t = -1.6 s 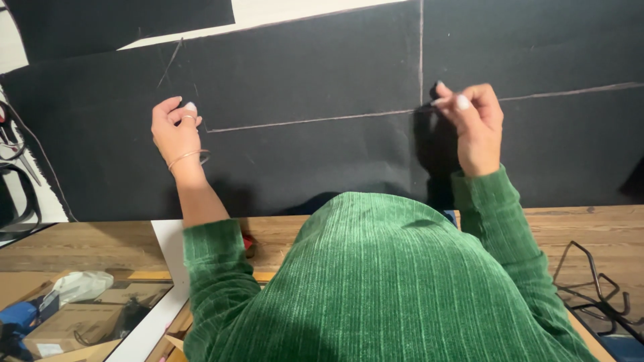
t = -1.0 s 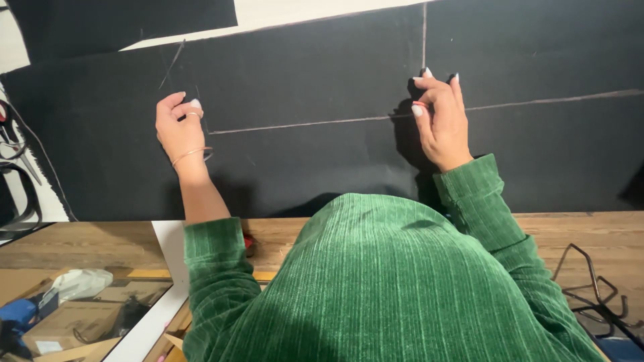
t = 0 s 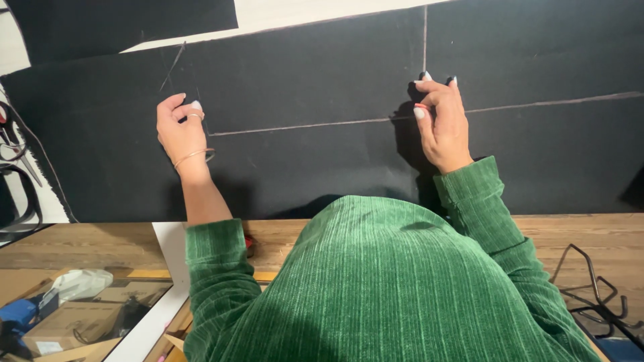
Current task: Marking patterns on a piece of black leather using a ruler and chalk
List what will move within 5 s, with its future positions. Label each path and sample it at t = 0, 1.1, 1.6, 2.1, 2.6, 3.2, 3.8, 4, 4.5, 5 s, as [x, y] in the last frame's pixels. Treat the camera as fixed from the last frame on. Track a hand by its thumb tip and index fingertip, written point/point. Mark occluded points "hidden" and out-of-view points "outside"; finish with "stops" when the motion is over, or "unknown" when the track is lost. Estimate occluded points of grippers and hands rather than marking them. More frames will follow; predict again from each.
small red chalk: [421, 107] [490, 111] [479, 107] [458, 112] [451, 112] [426, 123] [406, 114] [388, 117] [402, 115] [393, 117]
left hand: [194, 107]/[182, 97] [334, 130]/[333, 105] [337, 103]/[332, 72] [334, 100]/[329, 73] [348, 116]/[329, 70] [362, 112]/[389, 100] [355, 106]/[384, 98] [354, 105]/[383, 97] [355, 104]/[383, 99] [343, 105]/[381, 100]
right hand: [417, 107]/[422, 107] [492, 113]/[491, 110] [480, 109]/[481, 108] [459, 114]/[460, 114] [454, 113]/[454, 111] [426, 123]/[427, 122] [407, 114]/[408, 122] [389, 118]/[390, 123] [403, 115]/[404, 121] [394, 116]/[395, 125]

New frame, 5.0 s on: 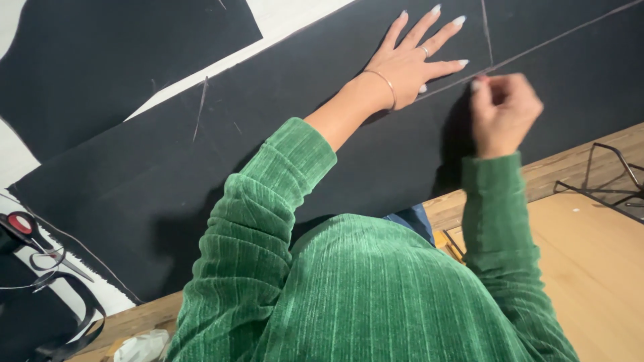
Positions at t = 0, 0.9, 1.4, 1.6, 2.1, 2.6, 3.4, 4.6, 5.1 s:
small red chalk: [480, 79] [463, 85] [435, 104] [427, 103] [405, 111] [432, 102] [344, 140] [418, 108] [338, 140]
left hand: [415, 85]/[460, 66] [400, 78]/[458, 68] [409, 96]/[452, 62] [374, 109]/[409, 87] [363, 112]/[398, 92] [356, 114]/[395, 95] [348, 113]/[394, 97] [348, 117]/[390, 101] [343, 120]/[389, 101]
right hand: [481, 79]/[485, 87] [465, 85]/[469, 96] [447, 99]/[443, 100] [435, 98]/[434, 99] [411, 103]/[409, 104] [440, 95]/[438, 99] [348, 130]/[345, 136] [430, 105]/[423, 106] [340, 128]/[339, 136]

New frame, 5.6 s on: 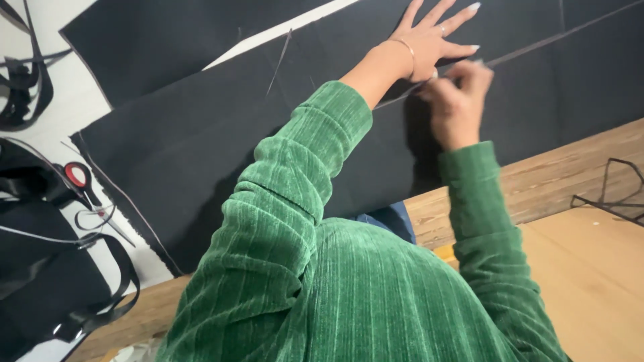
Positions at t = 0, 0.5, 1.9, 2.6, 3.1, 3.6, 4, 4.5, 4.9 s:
small red chalk: [420, 93] [423, 92] [353, 119] [365, 113] [401, 101] [385, 106] [372, 115] [317, 132] [345, 121]
left hand: [421, 66]/[474, 50] [379, 97]/[418, 79] [366, 101]/[405, 87] [369, 104]/[403, 88] [368, 98]/[402, 89] [366, 95]/[402, 89] [330, 116]/[364, 102] [319, 117]/[355, 107] [321, 118]/[355, 105]
right hand: [424, 83]/[427, 85] [433, 85]/[426, 92] [362, 108]/[361, 114] [373, 103]/[372, 112] [410, 92]/[408, 99] [390, 103]/[388, 103] [375, 110]/[378, 111] [316, 126]/[320, 126] [347, 115]/[349, 117]

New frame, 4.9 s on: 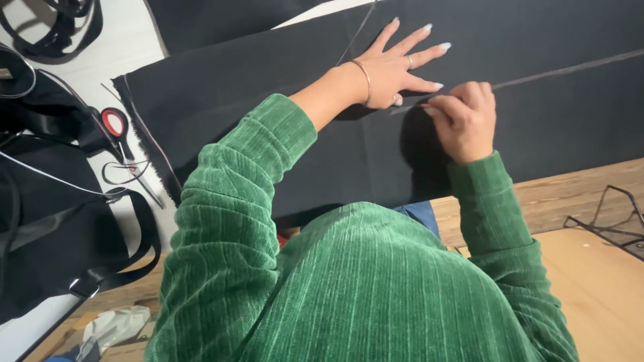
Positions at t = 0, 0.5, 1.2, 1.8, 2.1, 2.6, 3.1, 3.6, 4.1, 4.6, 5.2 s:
small red chalk: [425, 106] [409, 115] [387, 108] [387, 100] [422, 88] [401, 93] [385, 81] [391, 77] [426, 57] [386, 79] [379, 16]
left hand: [396, 99]/[435, 90] [392, 98]/[433, 88] [388, 92]/[429, 70] [390, 89]/[429, 71] [387, 86]/[429, 67] [370, 143]/[403, 110] [373, 138]/[402, 110] [373, 138]/[404, 111] [468, 115]/[460, 70] [461, 103]/[458, 65] [451, 109]/[455, 65]
right hand: [428, 99]/[431, 102] [414, 115]/[419, 116] [390, 107]/[399, 110] [389, 95]/[401, 107] [429, 89]/[427, 91] [409, 88]/[403, 92] [393, 76]/[390, 75] [399, 72]/[397, 73] [437, 57]/[433, 53] [388, 72]/[389, 76] [390, 7]/[386, 12]

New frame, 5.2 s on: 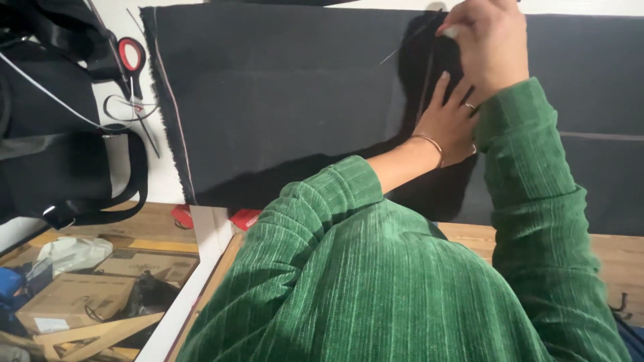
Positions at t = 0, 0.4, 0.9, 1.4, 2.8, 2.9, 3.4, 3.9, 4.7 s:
small red chalk: [441, 31] [490, 31] [435, 47] outside [582, 171] [584, 169] [554, 132] stops
left hand: [476, 144]/[495, 102] [515, 99]/[522, 47] [500, 88]/[503, 45] [497, 94]/[510, 50] [437, 48]/[440, 45] [439, 43]/[439, 45] [367, 19]/[367, 19] [405, 60]/[440, 54] [392, 69]/[420, 75]
right hand: [454, 26]/[449, 29] [506, 33]/[496, 28] [438, 37]/[445, 38] outside [585, 178]/[587, 180] [589, 178]/[588, 180] [562, 136]/[558, 138] stops

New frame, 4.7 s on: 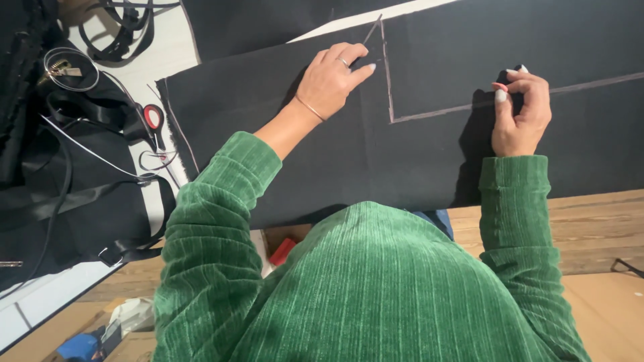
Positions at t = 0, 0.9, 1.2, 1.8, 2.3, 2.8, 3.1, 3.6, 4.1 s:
rectangular black leather template: [515, 49] [515, 49] [515, 49] [515, 49] [515, 49] [515, 49] [515, 49] [515, 49] [529, 39]
curved black leather cutout: [274, 20] [274, 20] [274, 20] [274, 20] [274, 20] [274, 20] [274, 20] outside outside
thin black leather sliver: [369, 35] [369, 35] [378, 33] hidden hidden hidden hidden [230, 30] [230, 30]
left hand: [346, 71]/[369, 69] [346, 77]/[347, 63] [376, 62]/[375, 63] [244, 73]/[255, 69] [357, 85]/[323, 42] [409, 119]/[400, 77] [394, 109]/[382, 70] [308, 29]/[298, 2] [405, 65]/[382, 23]
right hand: [505, 87]/[506, 92] [507, 85]/[508, 89] [507, 86]/[509, 91] [504, 87]/[504, 90] [501, 91]/[503, 94] [504, 91]/[510, 96] [505, 97]/[510, 101] [499, 97]/[503, 99] [494, 95]/[499, 100]

